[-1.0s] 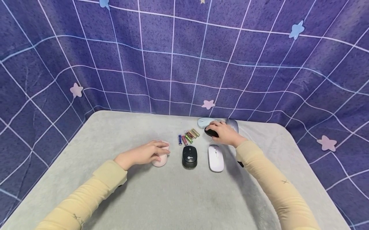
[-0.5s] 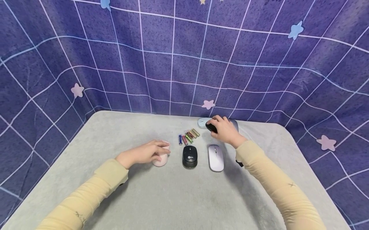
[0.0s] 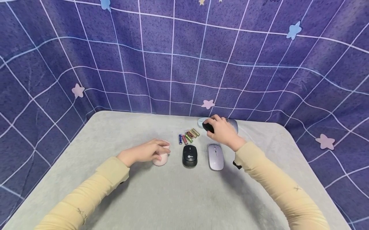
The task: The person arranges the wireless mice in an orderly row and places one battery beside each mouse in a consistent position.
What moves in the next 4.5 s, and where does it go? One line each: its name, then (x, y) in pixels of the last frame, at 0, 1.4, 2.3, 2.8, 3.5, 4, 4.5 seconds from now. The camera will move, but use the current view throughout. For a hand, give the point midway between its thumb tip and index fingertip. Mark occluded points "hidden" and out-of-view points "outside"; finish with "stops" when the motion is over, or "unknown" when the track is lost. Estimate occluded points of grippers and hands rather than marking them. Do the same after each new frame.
black wireless mouse: (210, 128) (182, 152) (168, 177) (166, 177) (166, 179) (167, 180) (164, 182)
right hand: (202, 127) (172, 153) (157, 180) (155, 180) (156, 183) (163, 181) (160, 182)

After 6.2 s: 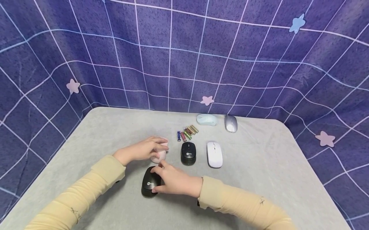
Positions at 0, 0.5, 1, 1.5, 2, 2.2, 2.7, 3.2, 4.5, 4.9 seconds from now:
right hand: (148, 181) (164, 167) (178, 149) (189, 136) (193, 129) (197, 126) (199, 124) (200, 126) (200, 121) (200, 121)

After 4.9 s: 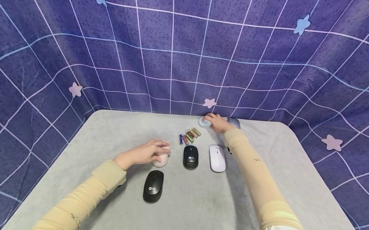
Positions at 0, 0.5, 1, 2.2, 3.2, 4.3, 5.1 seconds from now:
light blue wireless mouse: (208, 122) (208, 123) (208, 124) (210, 123) (212, 126) (206, 148) (196, 172)
right hand: (203, 124) (202, 125) (201, 126) (203, 123) (205, 124) (201, 146) (188, 169)

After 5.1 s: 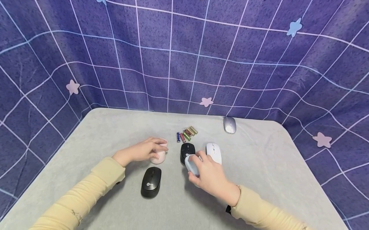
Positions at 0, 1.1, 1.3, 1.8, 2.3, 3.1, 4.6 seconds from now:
light blue wireless mouse: (194, 166) (191, 181) (191, 181) (191, 183) (191, 184) (189, 184) (188, 184)
right hand: (186, 165) (182, 178) (182, 179) (182, 179) (182, 178) (180, 177) (187, 164)

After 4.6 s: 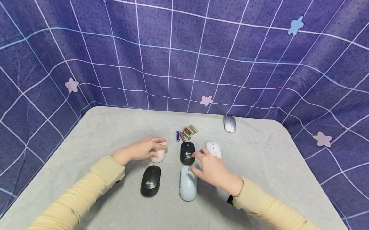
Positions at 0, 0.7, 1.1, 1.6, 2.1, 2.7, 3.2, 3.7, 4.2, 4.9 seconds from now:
right hand: (187, 163) (203, 138) (210, 131) (216, 125) (222, 121) stops

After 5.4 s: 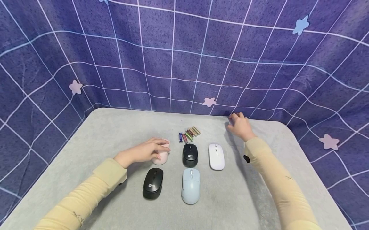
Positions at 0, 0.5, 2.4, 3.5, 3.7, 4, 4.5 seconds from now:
silver-gray wireless mouse: (233, 122) (234, 120) (235, 130) (232, 149) (231, 154) (229, 159) (225, 169)
right hand: (226, 122) (227, 120) (228, 131) (226, 152) (225, 157) (224, 164) (222, 175)

